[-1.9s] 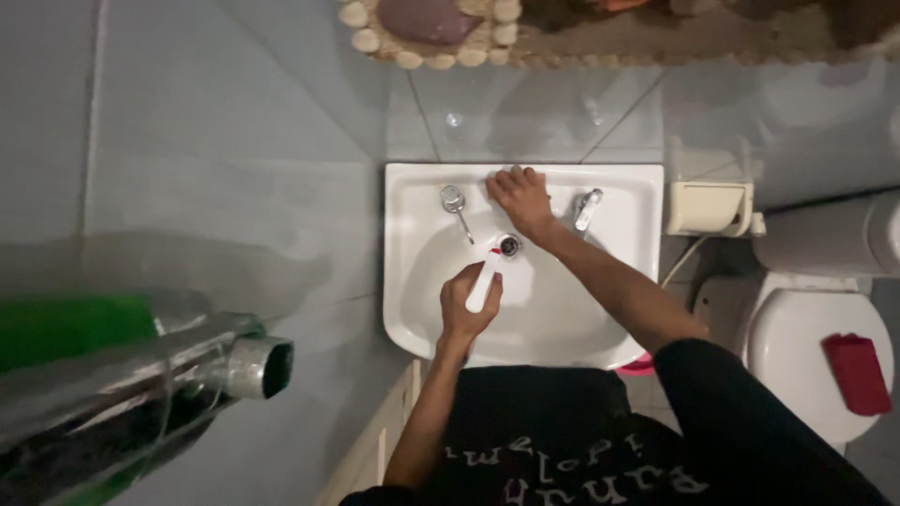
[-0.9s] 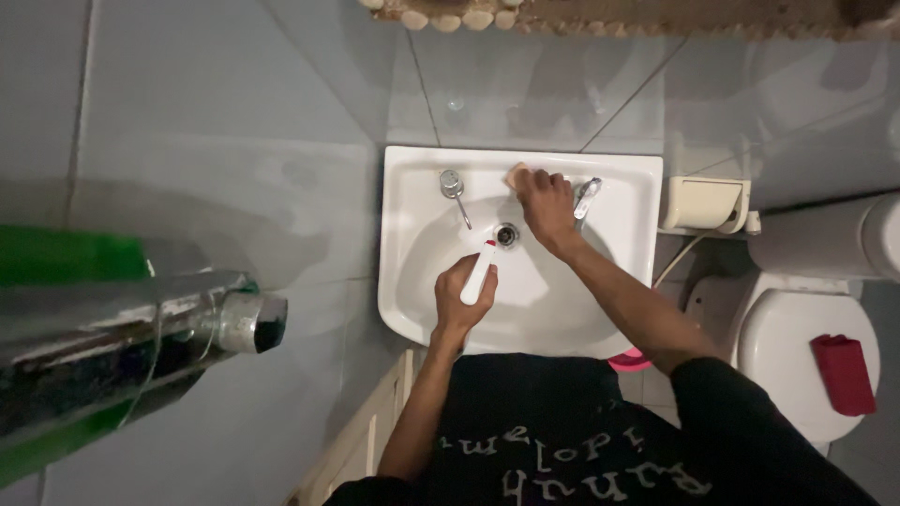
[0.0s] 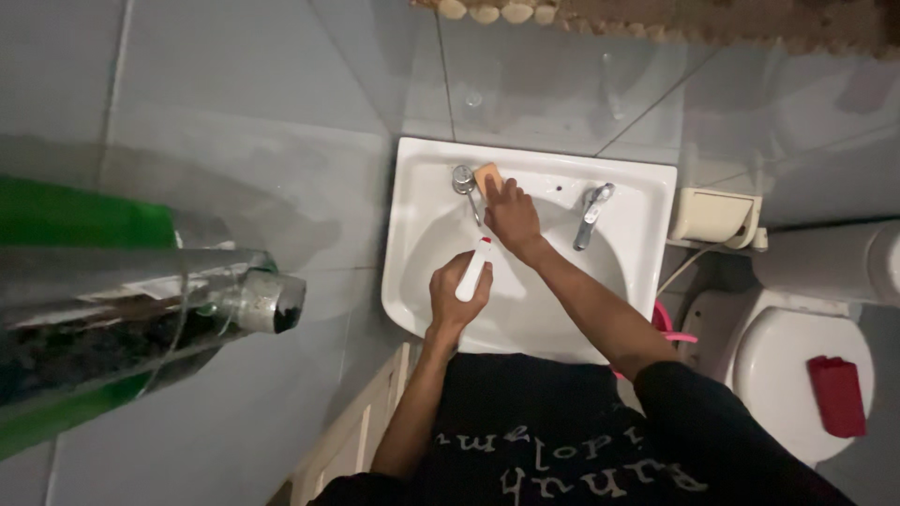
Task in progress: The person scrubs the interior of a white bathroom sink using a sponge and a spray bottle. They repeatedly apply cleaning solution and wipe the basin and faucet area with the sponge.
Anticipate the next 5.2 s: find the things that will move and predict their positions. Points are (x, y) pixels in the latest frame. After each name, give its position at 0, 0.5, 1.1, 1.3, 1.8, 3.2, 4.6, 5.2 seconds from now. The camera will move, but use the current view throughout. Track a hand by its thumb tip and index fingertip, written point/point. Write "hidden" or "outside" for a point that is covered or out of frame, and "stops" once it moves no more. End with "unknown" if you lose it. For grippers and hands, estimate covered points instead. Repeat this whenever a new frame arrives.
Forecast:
white spray bottle with red nozzle: (472, 273) (473, 272) (472, 269) (474, 271) (469, 271) (468, 268) (454, 278) (457, 295)
orange scrubbing sponge: (489, 181) (506, 184) (538, 183) (517, 184) (499, 180) (507, 182) (509, 209) (524, 231)
left hand: (487, 264)/(484, 254) (487, 265)/(482, 251) (485, 263)/(483, 253) (488, 264)/(485, 254) (482, 264)/(478, 252) (481, 261)/(477, 252) (462, 271)/(458, 267) (467, 286)/(461, 284)
right hand: (491, 213)/(491, 177) (497, 214)/(509, 178) (523, 212)/(546, 178) (502, 214)/(522, 177) (491, 212)/(503, 176) (492, 212)/(511, 177) (506, 234)/(517, 194) (525, 259)/(533, 226)

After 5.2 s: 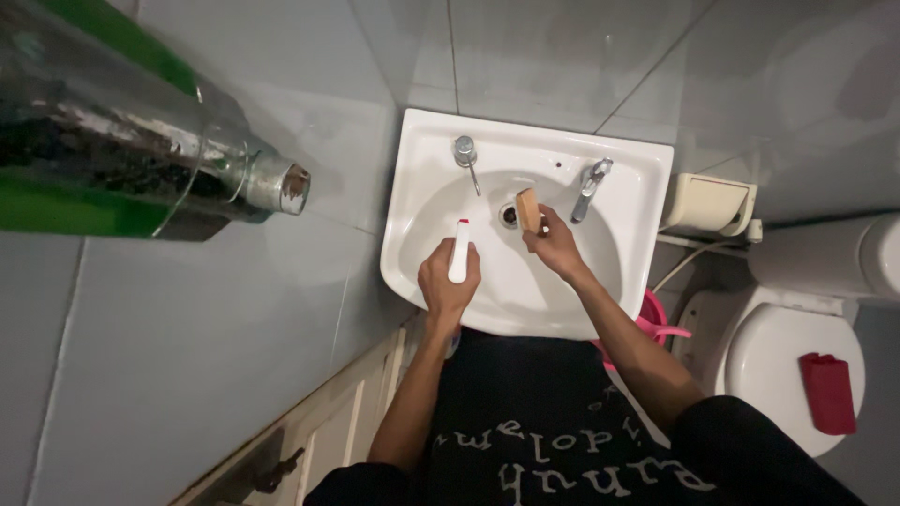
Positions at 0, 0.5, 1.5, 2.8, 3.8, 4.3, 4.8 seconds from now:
white spray bottle with red nozzle: (460, 254) (458, 254) (448, 252) (441, 243) stops
orange scrubbing sponge: (527, 209) (530, 217) (499, 155) (461, 152) (473, 131) (468, 161) (481, 124)
left hand: (471, 245)/(464, 245) (469, 243)/(461, 235) (459, 239)/(456, 232) (452, 233)/(447, 224) stops
right hand: (527, 236)/(536, 206) (528, 236)/(534, 214) (506, 184)/(499, 147) (465, 173)/(451, 145) (473, 152)/(461, 127) (479, 186)/(454, 163) (478, 145)/(470, 114)

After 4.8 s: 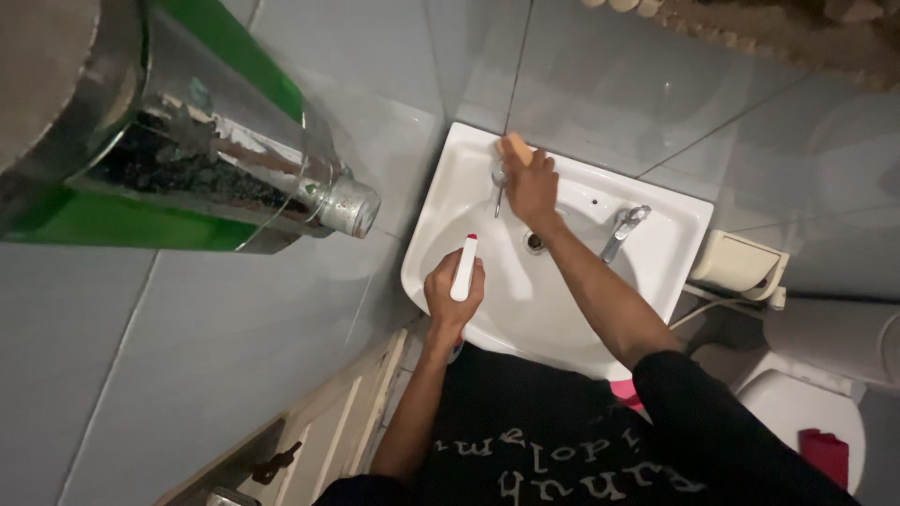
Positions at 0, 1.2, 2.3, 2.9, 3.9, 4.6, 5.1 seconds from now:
orange scrubbing sponge: (516, 150) (508, 185) (490, 206) (486, 213) (511, 189) (504, 194) (516, 189)
right hand: (510, 171)/(507, 139) (510, 211)/(498, 184) (492, 231)/(478, 205) (490, 236)/(472, 210) (498, 195)/(520, 177) (494, 200)/(505, 179) (508, 190)/(532, 178)

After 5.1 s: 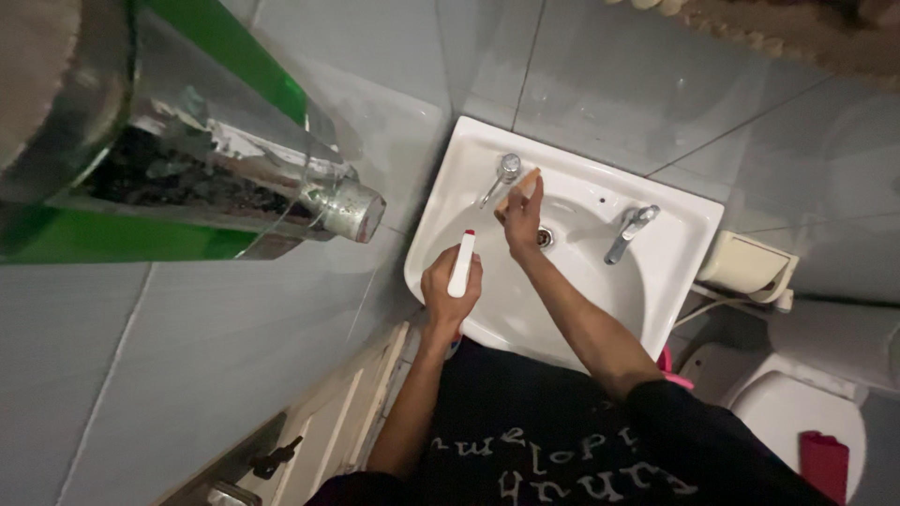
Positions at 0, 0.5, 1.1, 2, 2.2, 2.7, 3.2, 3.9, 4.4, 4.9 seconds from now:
white spray bottle with red nozzle: (461, 267) (465, 264) (469, 264) (469, 263) (468, 263) (468, 263) (467, 262) (478, 259) (494, 253) (494, 254)
orange scrubbing sponge: (522, 188) (517, 177) (526, 167) (499, 161) (498, 179) (528, 178) (521, 187) (524, 182) (535, 221) (542, 240)
left hand: (475, 256)/(470, 247) (478, 256)/(474, 246) (482, 255)/(478, 244) (481, 256)/(477, 247) (480, 254)/(475, 244) (481, 253)/(477, 246) (481, 253)/(476, 241) (491, 254)/(488, 243) (506, 247)/(502, 240) (504, 247)/(502, 241)
right hand: (514, 190)/(538, 178) (511, 182)/(531, 164) (519, 176)/(538, 151) (505, 187)/(496, 160) (502, 204)/(494, 177) (517, 195)/(535, 174) (500, 208)/(526, 178) (509, 210)/(529, 173) (524, 243)/(541, 206) (536, 261)/(551, 229)

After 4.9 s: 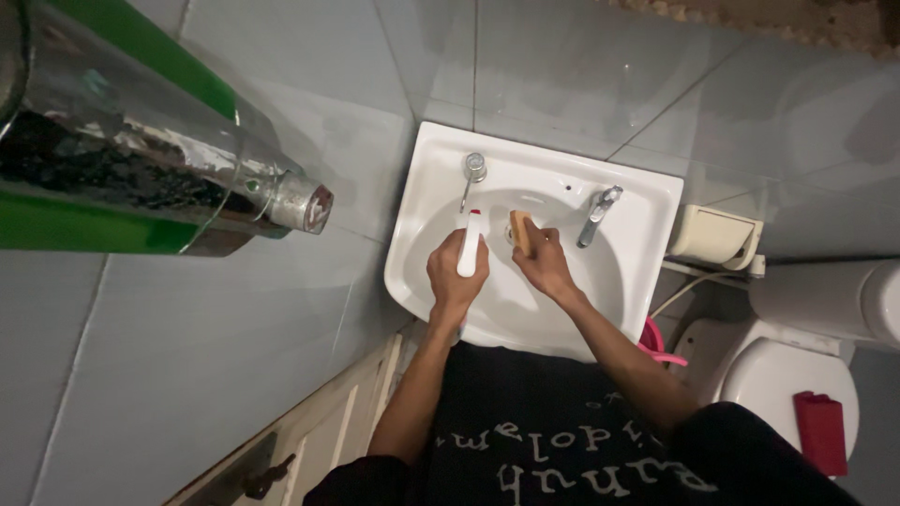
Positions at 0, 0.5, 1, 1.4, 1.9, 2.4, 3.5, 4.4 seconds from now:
white spray bottle with red nozzle: (470, 246) (468, 247) (468, 247) (457, 248) (451, 248) (448, 247) (455, 246) (456, 246)
orange scrubbing sponge: (520, 231) (523, 235) (529, 240) (540, 221) (533, 154) (503, 142) (487, 139) (510, 155)
left hand: (479, 238)/(476, 232) (478, 239)/(474, 230) (481, 238)/(478, 233) (470, 237)/(466, 237) (461, 237)/(457, 231) (460, 237)/(456, 231) (467, 236)/(463, 229) (467, 236)/(463, 228)
right hand: (517, 252)/(529, 219) (521, 257)/(534, 224) (532, 262)/(540, 231) (544, 243)/(553, 211) (546, 182)/(538, 151) (532, 165)/(510, 140) (517, 162)/(490, 138) (536, 171)/(510, 156)

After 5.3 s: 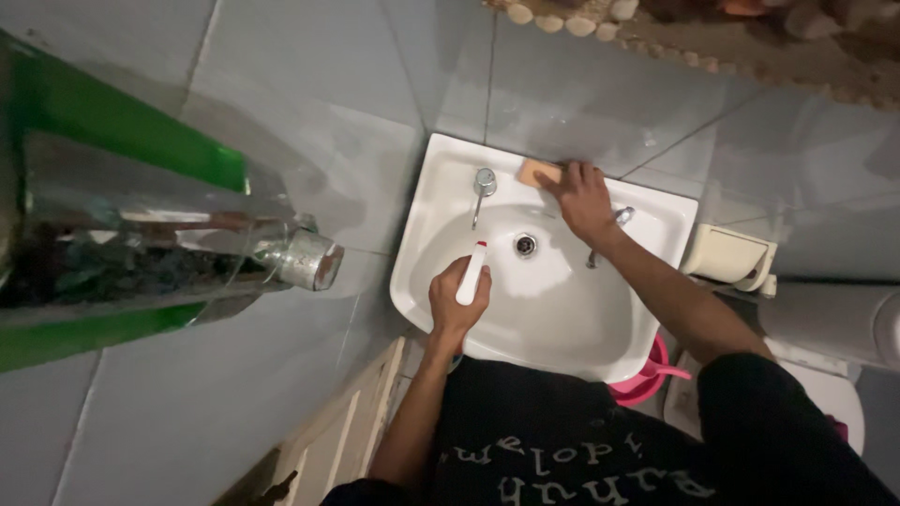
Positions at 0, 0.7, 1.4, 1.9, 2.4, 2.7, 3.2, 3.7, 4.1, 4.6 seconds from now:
white spray bottle with red nozzle: (471, 275) (476, 277) (477, 277) (467, 278) (464, 279) (459, 283) stops
orange scrubbing sponge: (539, 174) (523, 169) (520, 173) (525, 183) (509, 177) (487, 183) (480, 212) (479, 236) (490, 196) (486, 191)
left hand: (484, 268)/(479, 259) (490, 268)/(485, 260) (491, 269)/(486, 260) (481, 270)/(476, 263) (477, 273)/(474, 267) (472, 276)/(467, 270) stops
right hand: (567, 193)/(539, 174) (552, 188)/(524, 165) (543, 193)/(520, 171) (544, 200)/(523, 183) (516, 205)/(511, 163) (486, 203)/(478, 172) (482, 231)/(470, 203) (487, 257)/(467, 230) (489, 220)/(484, 187) (490, 211)/(478, 184)

